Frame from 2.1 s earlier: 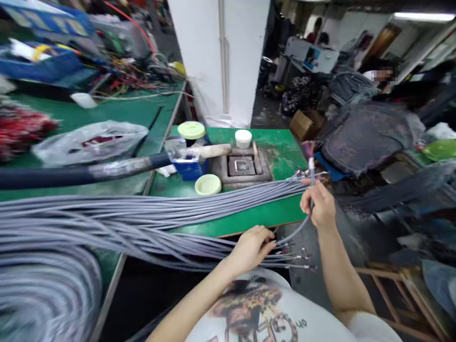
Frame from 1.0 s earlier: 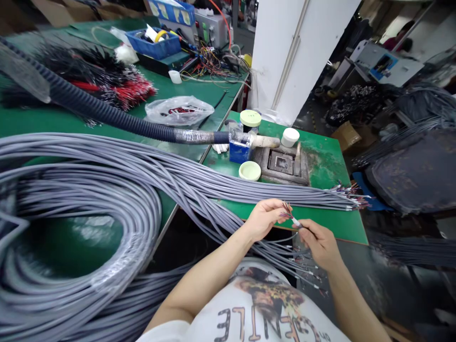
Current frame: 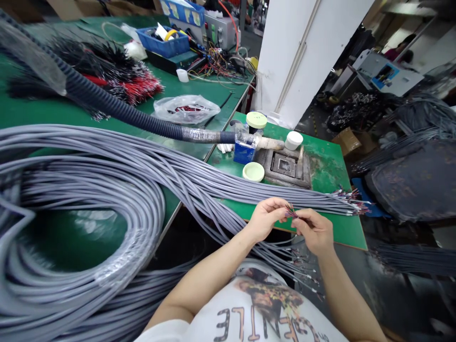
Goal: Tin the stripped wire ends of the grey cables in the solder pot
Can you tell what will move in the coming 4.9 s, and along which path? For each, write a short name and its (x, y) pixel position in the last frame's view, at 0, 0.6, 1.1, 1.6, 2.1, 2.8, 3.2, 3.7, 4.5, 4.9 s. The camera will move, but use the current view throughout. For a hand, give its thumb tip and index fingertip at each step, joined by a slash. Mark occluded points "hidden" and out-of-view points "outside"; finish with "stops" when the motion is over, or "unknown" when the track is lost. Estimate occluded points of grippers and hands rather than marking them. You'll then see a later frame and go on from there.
grey cable with stripped wire ends: (299, 220) (295, 209) (275, 189) (297, 233) (302, 228) (311, 226) (311, 227) (303, 225) (307, 228) (309, 230)
left hand: (290, 211)/(289, 209) (287, 206)/(285, 208) (268, 193)/(268, 193) (259, 207)/(265, 205) stops
right hand: (294, 221)/(292, 220) (290, 210)/(289, 206) (271, 185)/(270, 190) (259, 167)/(260, 171) (273, 160)/(274, 164) (292, 162)/(292, 164) (291, 163)/(292, 165) (272, 164)/(273, 168) (284, 159)/(285, 162) (289, 163)/(291, 164)

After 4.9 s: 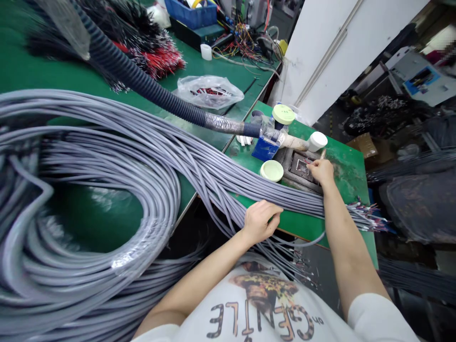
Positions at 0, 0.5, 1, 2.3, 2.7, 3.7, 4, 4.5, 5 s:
grey cable with stripped wire ends: (319, 238) (330, 217) (318, 231) (307, 247) (311, 246) (309, 240) (304, 237) (294, 238) (347, 218)
left hand: (277, 214)/(283, 213) (279, 212)/(284, 211) (271, 257)/(268, 256) (299, 239)/(295, 221) (298, 221)/(296, 218) (305, 231)/(301, 229) (302, 231)/(299, 229) (288, 216)/(288, 213) (279, 212)/(279, 206)
right hand: (308, 166)/(309, 167) (316, 173)/(317, 176) (315, 209)/(317, 211) (299, 230)/(302, 237) (307, 229)/(301, 223) (306, 220)/(305, 218) (307, 221)/(302, 220) (307, 227)/(300, 221) (315, 196)/(308, 186)

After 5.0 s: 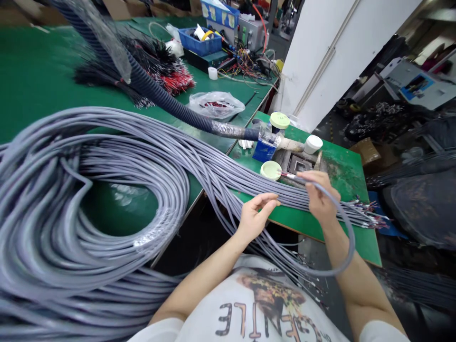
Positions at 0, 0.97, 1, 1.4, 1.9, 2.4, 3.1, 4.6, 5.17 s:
grey cable with stripped wire ends: (335, 201) (324, 168) (324, 169) (351, 161) (341, 165) (350, 183) (308, 237) (309, 249) (329, 217)
left hand: (275, 202)/(277, 197) (259, 199)/(262, 195) (259, 199)/(262, 195) (259, 199)/(262, 196) (260, 199)/(263, 196) (265, 198)/(269, 194) (304, 218)/(312, 222) (315, 231)/(309, 246) (316, 227)/(318, 217)
right hand: (306, 185)/(300, 176) (282, 152)/(279, 155) (282, 152)/(279, 155) (318, 146)/(312, 150) (317, 151)/(313, 155) (327, 170)/(319, 164) (310, 251)/(309, 244) (308, 252)/(302, 259) (341, 288)/(336, 292)

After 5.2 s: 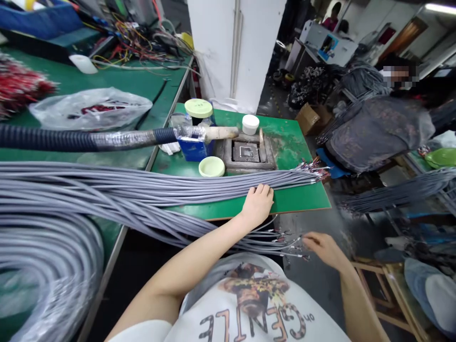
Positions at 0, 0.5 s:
grey cable with stripped wire ends: (281, 188) (293, 195)
left hand: (273, 202)/(273, 192) (283, 204)/(281, 202)
right hand: (307, 240)/(305, 244) (301, 203)/(293, 198)

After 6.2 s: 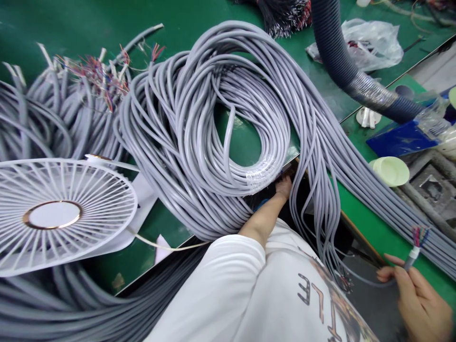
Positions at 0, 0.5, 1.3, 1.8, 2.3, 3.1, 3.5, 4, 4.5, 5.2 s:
grey cable with stripped wire ends: (408, 265) (406, 266) (414, 275) (428, 306) (447, 307) (436, 307) (436, 309) (443, 309) outside (438, 283)
left hand: (292, 189)/(290, 175) (290, 186)/(284, 174) (293, 236)/(290, 236) outside/(439, 276) (445, 296)/(440, 290) (444, 285)/(420, 275) outside/(426, 281) (448, 289)/(424, 275) outside/(441, 281) (408, 222)/(401, 222)
right hand: (397, 276)/(384, 272) (395, 271)/(386, 270) (406, 281)/(393, 264) (413, 309)/(392, 286) (437, 303)/(410, 285) (434, 307)/(403, 291) (431, 308)/(399, 289) (435, 304)/(411, 289) (454, 294)/(449, 281) (448, 191)/(434, 198)

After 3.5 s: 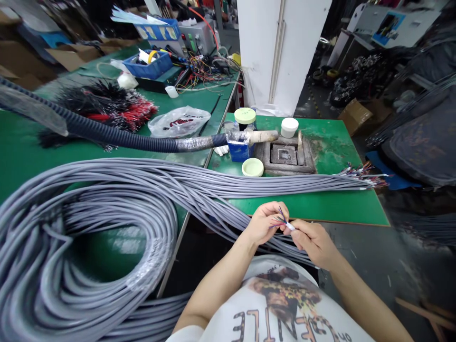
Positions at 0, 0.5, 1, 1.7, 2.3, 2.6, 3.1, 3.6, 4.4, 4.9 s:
grey cable with stripped wire ends: (294, 230) (297, 226) (300, 211) (294, 211) (296, 205) (307, 194) (316, 195) (316, 195) (306, 207) (279, 193)
left hand: (287, 219)/(282, 219) (285, 215)/(281, 216) (290, 210)/(288, 211) (259, 193)/(260, 195) (259, 198)/(261, 198) (259, 198)/(261, 198) (260, 199)/(262, 199) (260, 199)/(262, 199) (265, 198)/(264, 194) (269, 189)/(273, 192)
right hand: (293, 232)/(284, 236) (293, 227)/(288, 228) (295, 212)/(290, 207) (258, 163)/(262, 169) (256, 161)/(259, 164) (278, 147)/(282, 151) (292, 148)/(295, 151) (291, 150)/(294, 152) (288, 172)/(291, 179) (279, 198)/(277, 196)

